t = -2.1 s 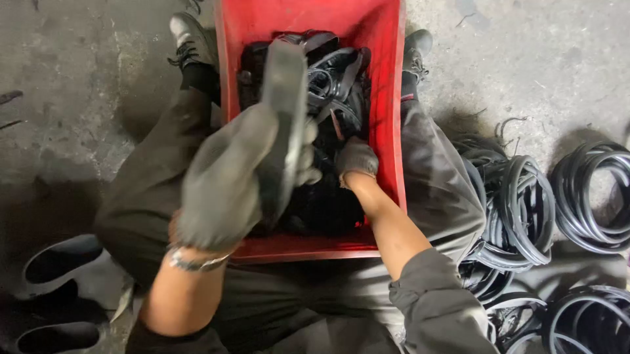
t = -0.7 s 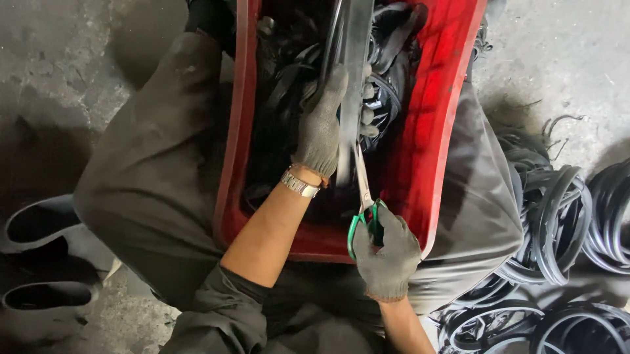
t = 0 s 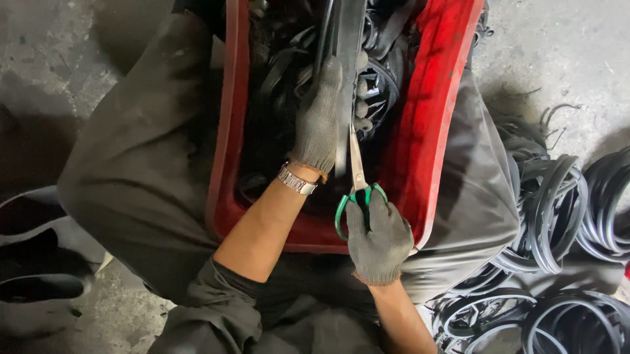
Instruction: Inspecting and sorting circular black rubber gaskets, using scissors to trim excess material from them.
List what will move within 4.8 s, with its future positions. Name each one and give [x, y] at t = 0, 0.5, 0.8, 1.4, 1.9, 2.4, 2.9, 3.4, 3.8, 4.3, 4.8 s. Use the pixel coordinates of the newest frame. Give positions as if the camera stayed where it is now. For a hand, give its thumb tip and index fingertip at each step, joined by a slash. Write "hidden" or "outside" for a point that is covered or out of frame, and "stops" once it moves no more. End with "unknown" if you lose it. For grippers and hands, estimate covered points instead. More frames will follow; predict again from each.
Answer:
green-handled scissors: [359, 185] [357, 166] [369, 143] [372, 163] [389, 202] [363, 193] [365, 186] [377, 162] [384, 119] [377, 174] [382, 198]
black rubber gasket ring: [343, 74] [340, 69] [347, 78] [347, 108] [397, 79] [349, 82] [351, 81] [360, 78] [353, 96] [348, 116] [370, 76]
left hand: [332, 63]/[362, 62] [327, 77]/[361, 75] [341, 104]/[358, 98] [337, 23]/[370, 33] [387, 11]/[442, 9] [335, 56]/[365, 57] [340, 63]/[364, 75] [352, 91]/[373, 106] [346, 125]/[364, 130] outside/[370, 18] [366, 35]/[404, 30]
right hand: [350, 201]/[372, 188] [347, 181]/[368, 172] [362, 161]/[380, 155] [369, 181]/[381, 167] [389, 222]/[396, 205] [357, 212]/[375, 195] [355, 204]/[378, 191] [369, 179]/[389, 170] [378, 139]/[392, 142] [375, 194]/[390, 175] [380, 220]/[395, 200]

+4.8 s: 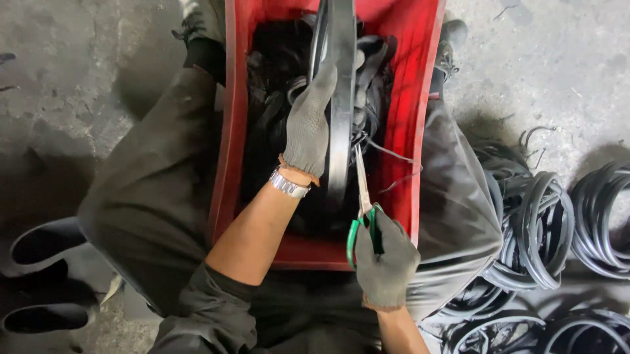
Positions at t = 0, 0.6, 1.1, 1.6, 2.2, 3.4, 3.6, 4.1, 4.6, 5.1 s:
green-handled scissors: [365, 206] [350, 192] [349, 159] [379, 97] [364, 185] [346, 198] [345, 189] [356, 150] [366, 135] [369, 195]
black rubber gasket ring: [338, 98] [330, 97] [328, 96] [342, 119] [331, 110] [325, 92] [325, 93] [331, 97] [334, 121] [342, 103]
left hand: [328, 66]/[364, 59] [320, 80]/[348, 78] [322, 98]/[341, 98] [339, 143]/[352, 135] [314, 7]/[342, 11] [309, 80]/[342, 81] [313, 88]/[340, 93] [331, 110]/[346, 110] [318, 117]/[338, 111] [324, 16]/[361, 26]
right hand: [364, 228]/[377, 207] [343, 210]/[363, 196] [343, 175]/[360, 170] [376, 114]/[387, 126] [365, 204]/[372, 188] [339, 213]/[358, 200] [339, 207]/[356, 195] [349, 167]/[365, 164] [363, 151]/[373, 145] [367, 217]/[380, 199]

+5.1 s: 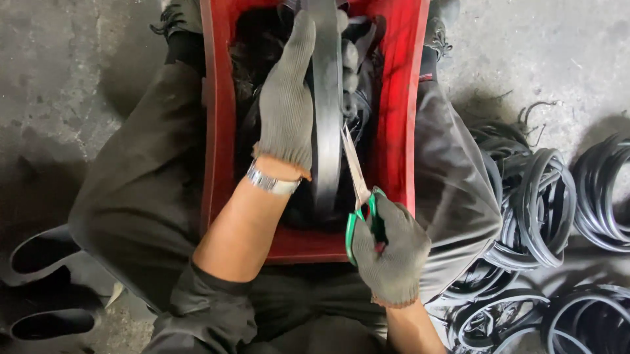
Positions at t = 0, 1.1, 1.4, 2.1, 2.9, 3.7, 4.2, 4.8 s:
green-handled scissors: [361, 193] [344, 193] [345, 173] [354, 126] [356, 197] [340, 184] [344, 135] [363, 145]
black rubber gasket ring: [326, 103] [319, 98] [321, 98] [330, 118] [325, 92] [317, 94] [321, 105] [259, 130]
left hand: [301, 20]/[340, 28] [305, 88]/[338, 87] [312, 100]/[338, 105] [320, 143]/[331, 132] [317, 56]/[358, 53] [305, 93]/[329, 85] [318, 109]/[333, 106] [282, 148]/[291, 146]
right hand: [360, 215]/[372, 196] [338, 209]/[354, 201] [339, 188]/[355, 183] [351, 141]/[361, 138] [354, 219]/[367, 198] [335, 198]/[351, 187] [338, 149]/[356, 155] [362, 159]/[369, 155]

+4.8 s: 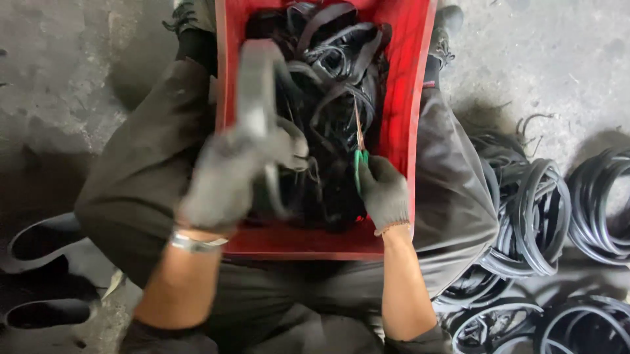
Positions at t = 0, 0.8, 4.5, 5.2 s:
green-handled scissors: [360, 148] hidden [355, 178] [355, 178]
black rubber gasket ring: [262, 126] [357, 157] hidden hidden
black rubber gasket ring: hidden hidden outside [338, 162]
left hand: [283, 143]/[291, 142] [321, 238]/[322, 242] [260, 191]/[251, 185] [315, 159]/[329, 133]
right hand: [359, 161]/[366, 158] [407, 160]/[353, 153] outside [393, 222]/[387, 224]

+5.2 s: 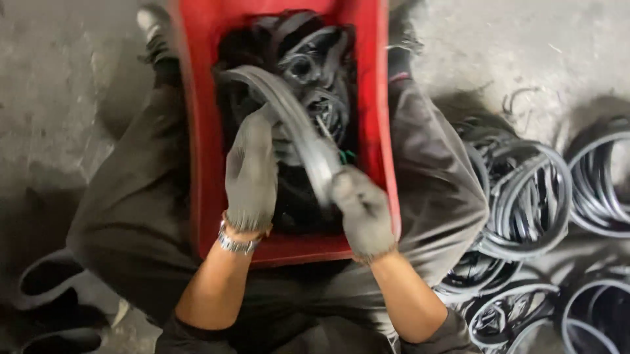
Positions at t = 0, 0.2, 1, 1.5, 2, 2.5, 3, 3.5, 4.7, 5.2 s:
green-handled scissors: [337, 149] [337, 149] [339, 142] [414, 141] [350, 160] [376, 188] [337, 192] [332, 199] [315, 176] [320, 108]
black rubber gasket ring: [290, 133] [275, 149] [266, 147] [291, 160] [298, 137] [297, 131] [262, 136] [263, 134] [261, 135] [300, 142]
left hand: [256, 128]/[281, 107] [259, 145]/[279, 141] [262, 130]/[289, 133] [294, 183]/[297, 191] [288, 138]/[308, 123] [250, 111]/[276, 92] [244, 108]/[273, 106] [250, 105]/[277, 99] [253, 105]/[292, 114] [309, 116]/[337, 110]
right hand: [357, 189]/[352, 191] [296, 199]/[304, 203] [331, 157]/[352, 156] [386, 161]/[394, 153] [329, 175]/[349, 162] [334, 201]/[344, 189] [343, 219]/[352, 194] [334, 226]/[348, 198] [315, 197]/[329, 173] [322, 129]/[335, 115]

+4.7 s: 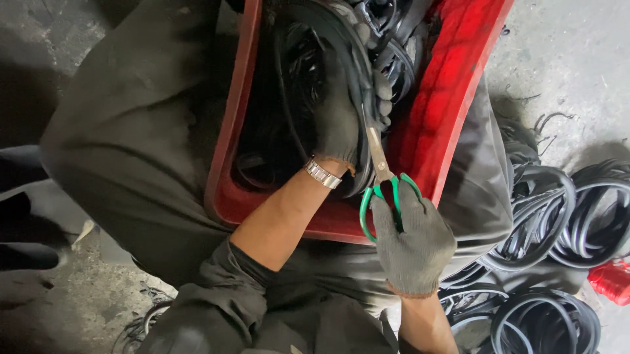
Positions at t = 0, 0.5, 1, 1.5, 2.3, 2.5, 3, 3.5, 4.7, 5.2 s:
green-handled scissors: [384, 174] [427, 98] [444, 171] [398, 160] [391, 193] [383, 194] [375, 179] [379, 171] stops
black rubber gasket ring: [327, 96] [355, 117] [338, 108] [349, 111] [349, 72] [349, 66] [345, 71] [342, 76] stops
left hand: [333, 55]/[377, 86] [387, 94]/[411, 95] [334, 63]/[389, 71] [356, 90]/[387, 92] [331, 27]/[375, 39] [323, 20]/[367, 29] [317, 16]/[361, 22] [325, 33]/[352, 40] [339, 51]/[361, 53] [339, 52]/[362, 59]
right hand: [377, 197]/[402, 177] [428, 128]/[444, 115] [446, 195]/[453, 178] [371, 186]/[394, 165] [385, 215]/[402, 193] [375, 211]/[394, 194] [369, 197]/[388, 183] [371, 187]/[391, 175] [373, 191]/[400, 168] [368, 188]/[395, 170]

